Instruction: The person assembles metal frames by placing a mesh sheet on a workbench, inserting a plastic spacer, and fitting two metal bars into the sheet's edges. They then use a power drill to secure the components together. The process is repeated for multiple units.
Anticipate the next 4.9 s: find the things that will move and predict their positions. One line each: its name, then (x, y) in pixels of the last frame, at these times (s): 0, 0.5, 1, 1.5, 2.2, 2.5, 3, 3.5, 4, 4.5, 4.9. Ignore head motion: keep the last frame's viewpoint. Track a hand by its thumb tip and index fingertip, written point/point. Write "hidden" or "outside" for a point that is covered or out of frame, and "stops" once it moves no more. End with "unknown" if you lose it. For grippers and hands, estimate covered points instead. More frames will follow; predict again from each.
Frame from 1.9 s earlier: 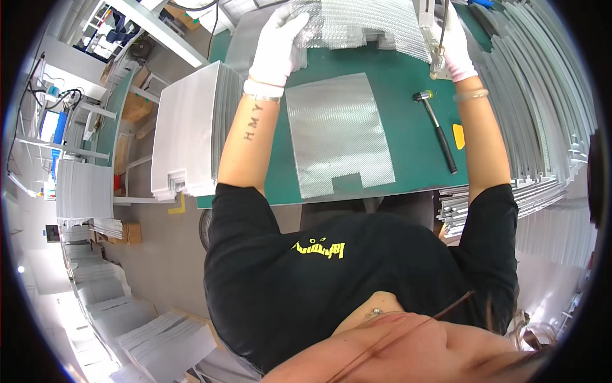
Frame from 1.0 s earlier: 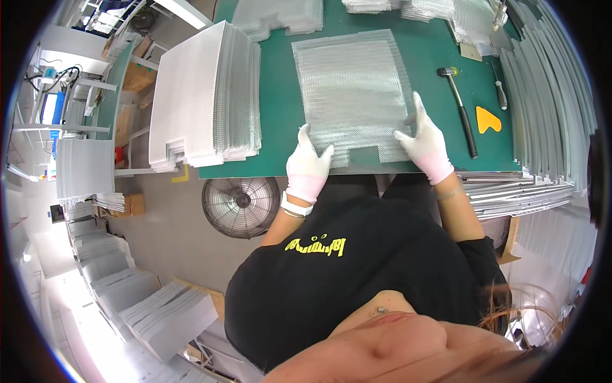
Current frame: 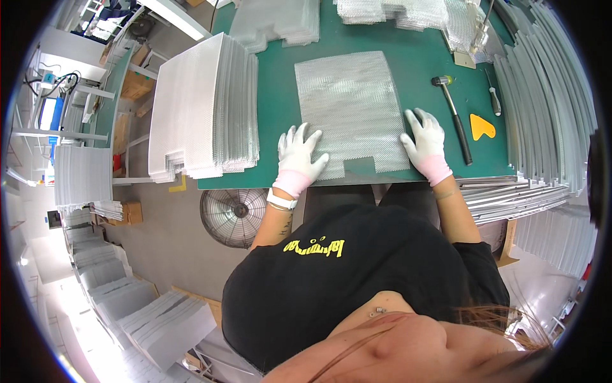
notched fine grey mesh sheet: (275, 19) (275, 19) (275, 19) outside outside (259, 48) (349, 103) (348, 107) (349, 114) stops
left hand: (326, 157)/(319, 132) (328, 152)/(314, 130) (307, 14)/(278, 9) (282, 1)/(260, 4) (221, 7)/(237, 2) (347, 135)/(310, 94) (304, 156)/(258, 122) (327, 157)/(309, 132) (326, 157)/(309, 134) (326, 155)/(316, 133) (304, 164)/(281, 138)
right hand: (403, 138)/(407, 112) (396, 143)/(406, 116) (394, 144)/(393, 121) (391, 145)/(390, 121) (395, 142)/(395, 118) (406, 133)/(393, 80) (408, 135)/(399, 116) (395, 142)/(413, 103) (391, 142)/(401, 116) (458, 51)/(468, 47) (476, 30)/(480, 35)

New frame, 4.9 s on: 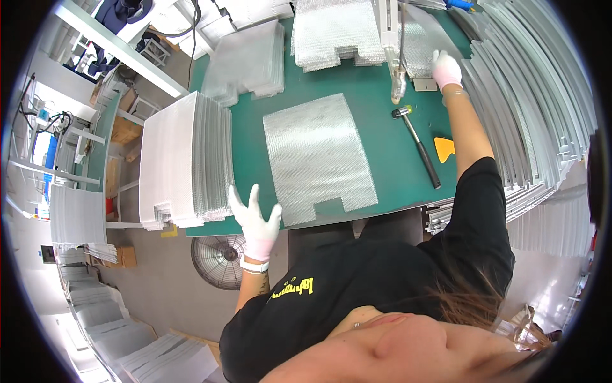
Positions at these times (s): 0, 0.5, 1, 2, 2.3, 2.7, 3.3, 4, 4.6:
notched coarse silver mesh sheet: (423, 43) (380, 82) (312, 153) (312, 160) (317, 155) (324, 170) (323, 171) stops
grey-green plastic spacer: hidden hidden hidden (421, 85) (421, 85) (430, 80) (331, 247) (345, 239) (342, 232)
left hand: (278, 209)/(255, 187) (342, 142)/(348, 114) (297, 198)/(277, 172) (302, 193)/(277, 169) (299, 192)/(277, 164) (308, 203)/(291, 171) (293, 222)/(301, 227) (319, 230)/(327, 229) (326, 231)/(333, 230)
right hand: (435, 50)/(441, 54) (394, 80)/(407, 55) (383, 187)/(395, 147) (359, 176)/(365, 154) (371, 150)/(376, 138) (430, 84)/(434, 67) (336, 243)/(335, 220) (350, 238)/(343, 230) (345, 230)/(341, 225)

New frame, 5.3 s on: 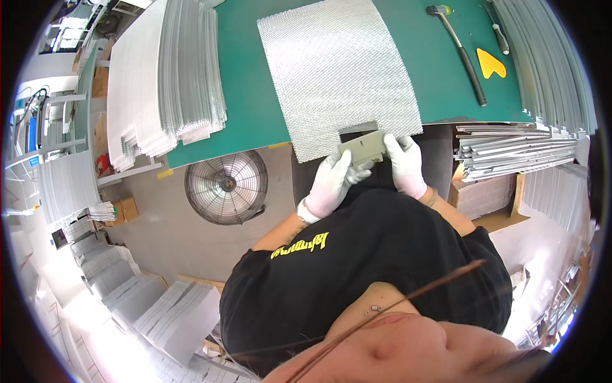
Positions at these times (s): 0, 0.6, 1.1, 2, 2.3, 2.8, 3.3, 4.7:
notched coarse silver mesh sheet: (339, 75) (355, 87) (354, 92) (339, 34) (339, 34) (339, 34) (339, 34) (346, 53)
grey-green plastic spacer: (362, 148) (402, 160) (398, 156) (343, 81) (343, 81) (343, 81) (343, 81) (336, 113)
bendable metal frame bar: hidden hidden hidden hidden (517, 140) (576, 181) (439, 140) (417, 165)
left hand: (346, 151)/(363, 148) (396, 139)/(405, 105) (395, 139)/(405, 110) (379, 176)/(389, 169) (395, 175)/(400, 167) (421, 171)/(427, 159) (273, 137)/(337, 120) (385, 119)/(404, 109)
right hand: (387, 135)/(383, 140) (411, 145)/(398, 140) (409, 137)/(401, 137) (473, 132)/(470, 127) (502, 134)/(503, 125) (565, 193)/(566, 198) (439, 176)/(418, 162) (418, 116)/(412, 93)

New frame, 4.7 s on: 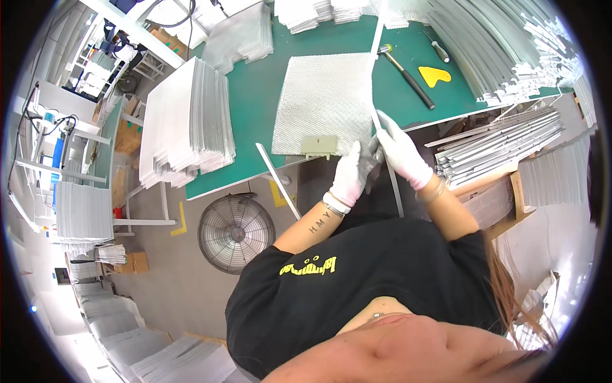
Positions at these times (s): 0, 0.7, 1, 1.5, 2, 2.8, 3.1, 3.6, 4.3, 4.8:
notched coarse silver mesh sheet: (325, 102) (320, 79) (322, 81) (331, 84) (327, 79) outside outside outside outside outside
grey-green plastic spacer: (319, 146) (325, 114) (327, 114) (338, 122) (343, 122) (294, 42) (313, 42) (324, 49) (324, 57) (323, 66)
bendable metal frame bar: (390, 172) (396, 167) (398, 169) (405, 159) (410, 164) (325, 133) (328, 118) (325, 112) (326, 115) (331, 116)
left hand: (355, 140)/(372, 133) (364, 99)/(372, 97) (377, 106)/(381, 106) (299, 141)/(303, 129) (287, 140)/(274, 122) (201, 90)/(195, 84) (228, 69)/(218, 67) (247, 67)/(238, 59) (239, 61)/(230, 46) (256, 69)/(248, 56)
right hand: (379, 130)/(373, 117) (389, 130)/(383, 112) (386, 129)/(383, 109) (375, 103)/(372, 103) (389, 106)/(380, 97) (362, 9)/(374, 16) (377, 14)/(379, 4) (384, 25)/(400, 28) (381, 14)/(376, 3) (379, 34)/(375, 27)

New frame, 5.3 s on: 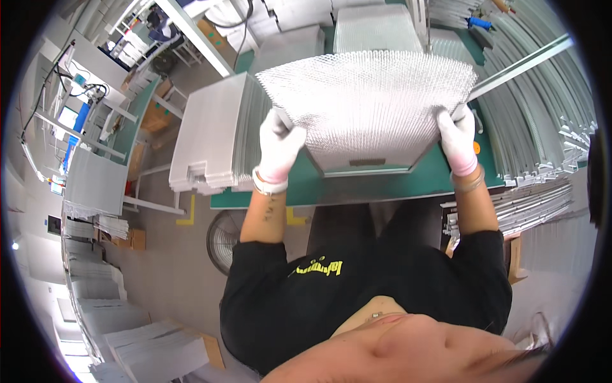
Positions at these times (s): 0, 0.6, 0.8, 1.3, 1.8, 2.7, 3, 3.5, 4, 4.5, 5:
notched coarse silver mesh sheet: (367, 107) (365, 120) (363, 126) (383, 232) (381, 240) (378, 218) (370, 147) (374, 189) (363, 118) (361, 117) (358, 137)
bendable metal frame bar: (367, 172) (366, 170) (364, 167) (380, 160) (396, 162) (389, 155) (373, 134) (363, 149) (363, 157) (366, 157) (341, 118)
left hand: (308, 129)/(302, 106) (312, 132)/(309, 114) (290, 119)/(292, 107) (354, 204)/(366, 183) (384, 189)/(391, 176) (347, 160)/(359, 169) (314, 168)/(303, 171) (311, 202)/(322, 199) (297, 119)/(298, 115) (290, 125)/(294, 118) (306, 140)/(304, 127)
right hand: (434, 112)/(430, 95) (428, 112)/(423, 97) (444, 93)/(436, 85) (453, 231)/(458, 228) (446, 242)/(455, 238) (454, 221)/(459, 214) (452, 137)/(445, 128) (428, 184)/(444, 154) (424, 102)/(473, 68) (428, 86)/(447, 28) (430, 111)/(411, 101)

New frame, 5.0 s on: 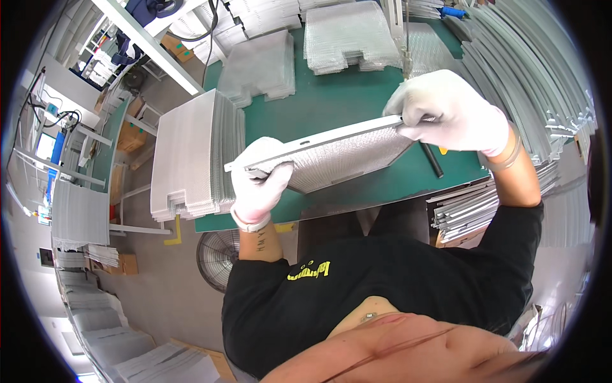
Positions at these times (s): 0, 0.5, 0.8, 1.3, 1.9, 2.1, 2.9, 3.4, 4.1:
notched coarse silver mesh sheet: (339, 158) (321, 166) (319, 157) (316, 156) (322, 157) (331, 142) (323, 127) (322, 131) (325, 123)
grey-green plastic spacer: (348, 176) (333, 186) (324, 188) (324, 191) (326, 190) (333, 185) (275, 129) (275, 132) (282, 117)
bendable metal frame bar: (320, 140) (297, 145) (293, 126) (287, 121) (295, 124) (326, 99) (326, 100) (325, 107) (323, 98)
black-handled mallet: (431, 159) (431, 159) (431, 159) (431, 159) (431, 159) (431, 159) (531, 104) (482, 133) (433, 153)
left hand: (285, 163)/(281, 150) (287, 156)/(251, 146) (291, 138)/(243, 136) (268, 138)/(247, 123) (278, 136)/(261, 128) (264, 132)/(250, 117) (414, 130)/(406, 114) (414, 129)/(405, 125) (418, 129)/(409, 129)
right hand: (414, 125)/(394, 117) (364, 136)/(324, 131) (362, 122)/(310, 116) (359, 120)/(307, 111) (360, 122)/(314, 113) (423, 89)/(412, 68) (513, 161)/(517, 122) (490, 177)/(492, 139) outside

